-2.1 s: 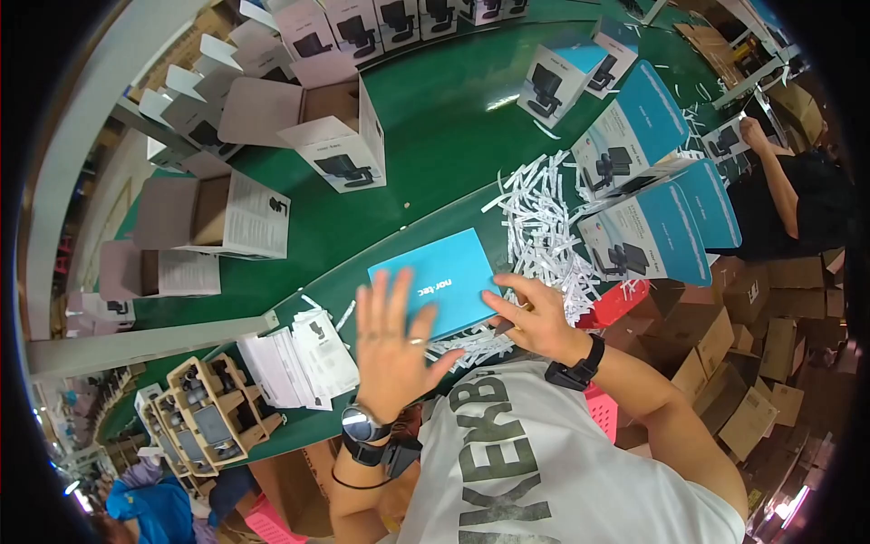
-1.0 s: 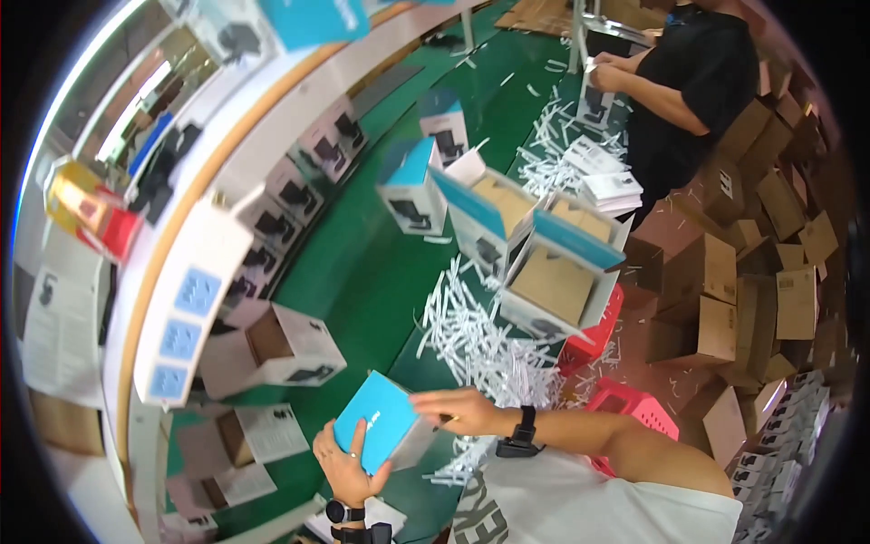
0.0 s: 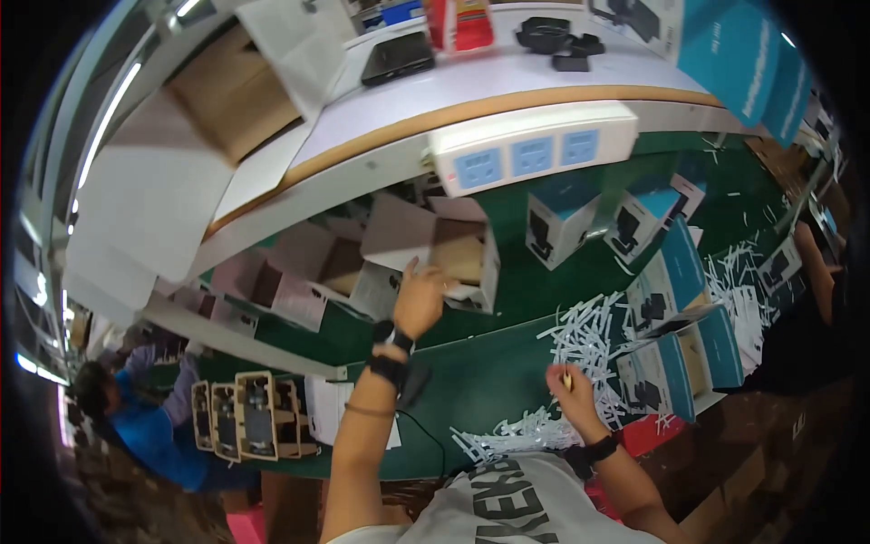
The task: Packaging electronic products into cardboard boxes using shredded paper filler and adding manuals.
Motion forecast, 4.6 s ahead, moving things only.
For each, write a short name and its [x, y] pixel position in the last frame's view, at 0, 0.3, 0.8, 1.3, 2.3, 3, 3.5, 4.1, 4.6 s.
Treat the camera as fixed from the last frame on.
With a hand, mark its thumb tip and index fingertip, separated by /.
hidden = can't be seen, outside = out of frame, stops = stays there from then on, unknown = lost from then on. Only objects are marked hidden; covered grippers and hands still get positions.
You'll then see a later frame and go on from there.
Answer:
blue and white product box: [455, 258] [517, 368] [513, 376] [491, 382] [485, 379] stops
white paper manual: hidden hidden [321, 400] [354, 425] hidden hidden hidden hidden hidden
small yellow utility knife: [567, 381] hidden hidden hidden [540, 391] [544, 391] [549, 373] hidden hidden
left hand: [437, 297]/[456, 287] [413, 403]/[409, 380] [330, 411]/[314, 405] [351, 432]/[337, 394] [513, 425]/[494, 372] [517, 425]/[505, 376] unknown
right hand: [550, 378]/[552, 370] [549, 370]/[555, 351] [544, 383]/[553, 365] [531, 386]/[541, 370] [528, 392]/[538, 366] [536, 383]/[537, 375] [542, 369]/[543, 361] [569, 409]/[574, 405] [473, 376]/[473, 368]

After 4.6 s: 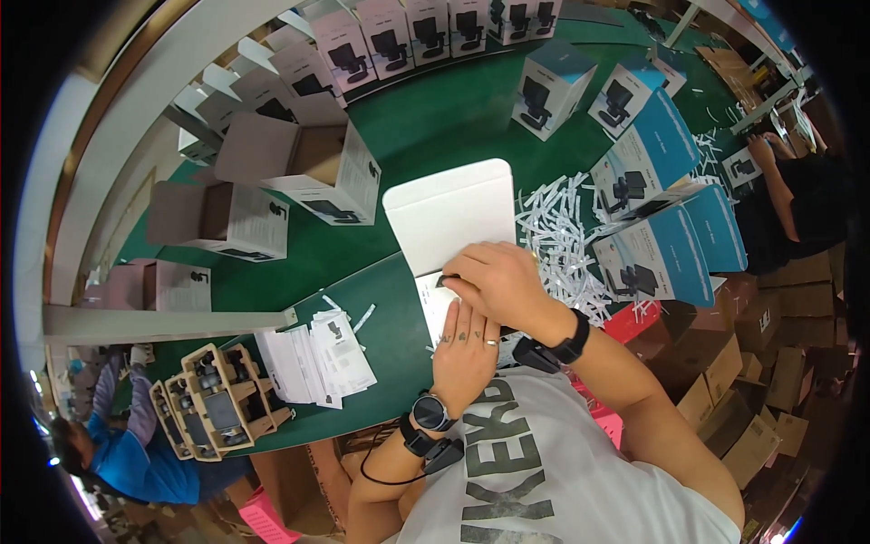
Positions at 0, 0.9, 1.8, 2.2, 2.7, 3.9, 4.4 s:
blue and white product box: [469, 288] [466, 289] [457, 295] [457, 295] [467, 285] [531, 109] [531, 109]
small yellow utility knife: hidden hidden [535, 330] hidden hidden [565, 318] hidden
left hand: [491, 339]/[491, 308] [486, 340]/[488, 306] [445, 352]/[434, 326] [450, 358]/[444, 323] [486, 338]/[483, 281] [551, 196]/[549, 185] [510, 356]/[514, 336]
right hand: [453, 284]/[452, 273] [552, 231]/[556, 200] [507, 326]/[510, 297] [516, 331]/[507, 306] [512, 329]/[508, 310] [567, 314]/[557, 306] [528, 351]/[521, 342]

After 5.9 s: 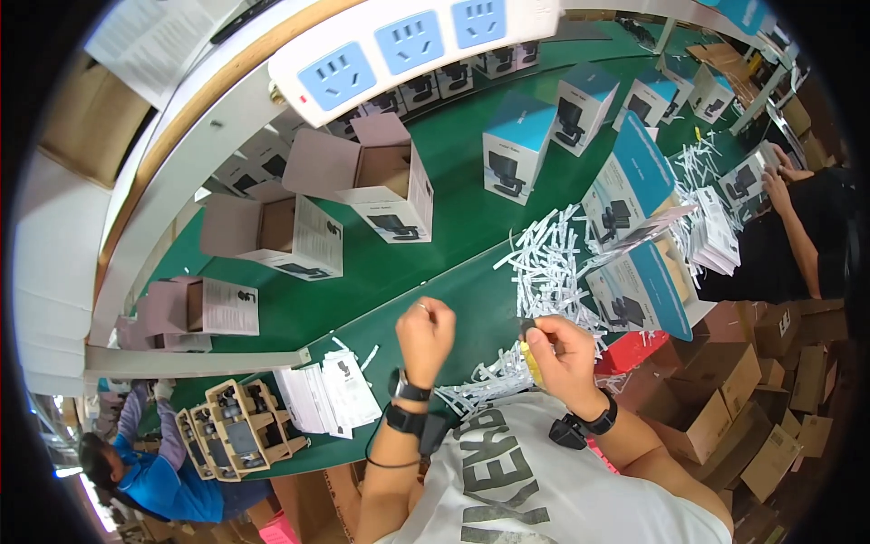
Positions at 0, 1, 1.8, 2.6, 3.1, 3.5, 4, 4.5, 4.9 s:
blue and white product box: [387, 190] [426, 310] [443, 350] [441, 351] [426, 360] [422, 353] [424, 346] stops
white paper manual: hidden hidden [344, 382] [359, 417] hidden hidden hidden hidden hidden
small yellow utility knife: [529, 354] [507, 340] [516, 356] [541, 341] [511, 329] [469, 343] [480, 312] [472, 342] [519, 287]
left hand: [445, 307]/[445, 307] [374, 378]/[392, 374] [353, 390]/[335, 392] [382, 418]/[336, 389] [399, 417]/[333, 390] [456, 395]/[411, 357] [454, 390]/[429, 344] [456, 390]/[432, 345] [452, 391]/[430, 352]
right hand: [530, 336]/[526, 330] [483, 344]/[493, 305] [493, 367]/[496, 347] [526, 345]/[520, 345] [495, 335]/[488, 331] [451, 346]/[453, 324] [469, 313]/[471, 306] [458, 340]/[462, 333] [492, 300]/[499, 284]

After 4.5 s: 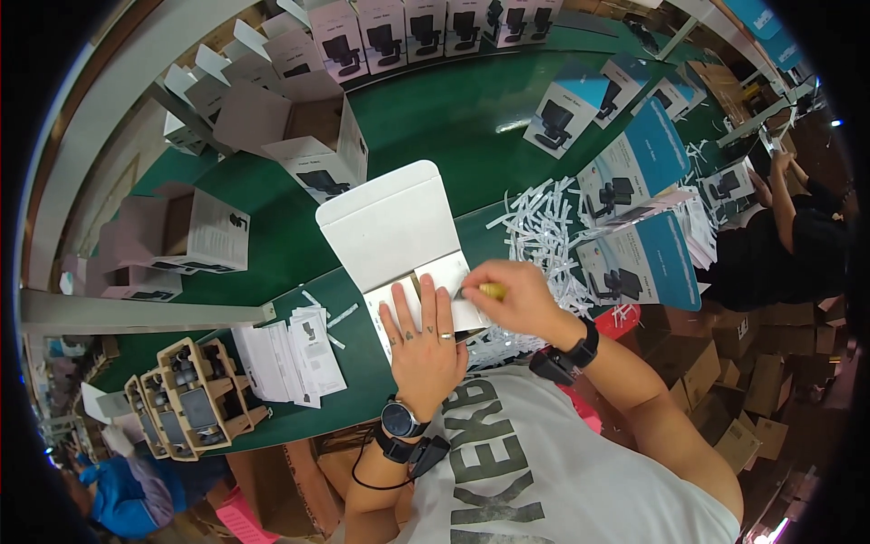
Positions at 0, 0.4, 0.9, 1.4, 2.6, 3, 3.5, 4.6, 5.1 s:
blue and white product box: [423, 292] [424, 293] [425, 295] [430, 294] [415, 309] [419, 304] [418, 304] [285, 185] [302, 181]
blue and white product box: [319, 140] [319, 140] [319, 140] [319, 140] [319, 140] [319, 140] [319, 140] [319, 140] [384, 133]
small yellow utility knife: [487, 290] [534, 240] [469, 263] [439, 277] [498, 336] [495, 335] hidden [559, 334] [547, 298]
left hand: [456, 346]/[439, 291] [453, 347]/[437, 300] [453, 350]/[453, 317] [454, 368]/[457, 332] [406, 361]/[388, 337] [411, 364]/[398, 340] [448, 347]/[432, 291] [289, 187]/[273, 176] [385, 170]/[393, 166]
right hand: [472, 286]/[476, 279] [505, 249]/[511, 235] [392, 299]/[389, 287] [381, 327]/[374, 312] [474, 347]/[463, 315] [479, 337]/[470, 314] [466, 343]/[451, 324] [545, 330]/[542, 324] [529, 298]/[527, 285]

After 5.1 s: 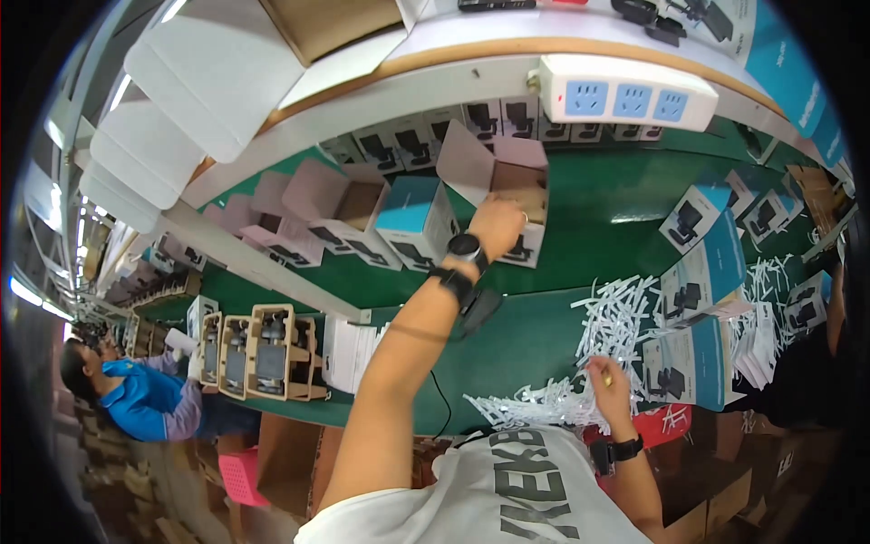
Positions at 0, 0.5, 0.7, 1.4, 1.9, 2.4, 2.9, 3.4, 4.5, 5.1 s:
blue and white product box: [514, 207] [574, 333] [552, 326] [554, 331] [532, 333] [518, 337] [511, 328] [519, 336] [539, 334] [538, 320]
white paper manual: hidden hidden [335, 348] [334, 350] [408, 333] [465, 341] hidden hidden hidden hidden
small yellow utility knife: [606, 377] hidden hidden hidden hidden hidden [558, 356] [569, 309] [596, 337] [510, 316]
left hand: [507, 233]/[513, 231] [408, 338]/[400, 318] [366, 363]/[341, 351] [351, 355]/[342, 347] [433, 364]/[421, 304] [478, 357]/[443, 307] [530, 376]/[517, 321] [533, 382]/[535, 331] [539, 380]/[532, 332] [527, 378]/[531, 348]
right hand: [591, 372]/[594, 361] [582, 348]/[600, 326] [563, 346]/[582, 322] [563, 350]/[578, 325] [550, 351]/[566, 326] [547, 356]/[564, 328] [551, 352]/[557, 327] [570, 319]/[574, 309] [582, 336]/[589, 330] [503, 319]/[504, 310]

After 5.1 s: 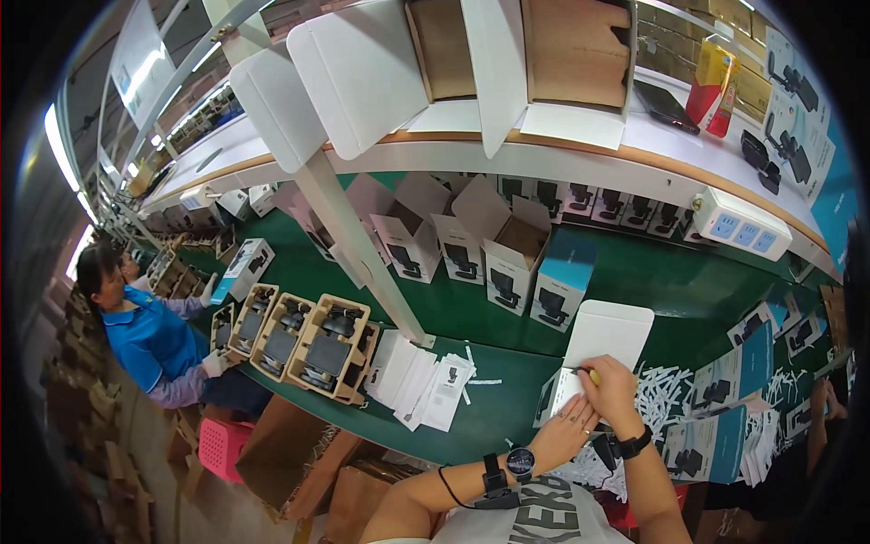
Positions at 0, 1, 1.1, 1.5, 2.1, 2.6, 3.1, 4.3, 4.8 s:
blue and white product box: [585, 388] [587, 389] [589, 390] [591, 393] [586, 393] [590, 387] [592, 391] [685, 308] [685, 308]
blue and white product box: [514, 258] [514, 258] [514, 258] [514, 258] [514, 258] [514, 258] [514, 258] [519, 254] [520, 361]
small yellow utility knife: [591, 375] [574, 391] [638, 383] [628, 409] [611, 444] hidden hidden [629, 503] [624, 429]
left hand: [585, 434]/[597, 408] [569, 441]/[585, 419] [575, 433]/[594, 408] [572, 441]/[587, 401] [547, 432]/[553, 403] [580, 438]/[610, 400] [569, 426]/[595, 380] [583, 282]/[587, 247] [491, 391]/[519, 372]
right hand: [585, 377]/[588, 369] [575, 394]/[577, 381] [619, 389]/[627, 374] [633, 385]/[632, 365] [594, 438]/[613, 413] [592, 435]/[606, 413] [594, 433]/[604, 417] [621, 496]/[615, 492] [603, 432]/[609, 414]

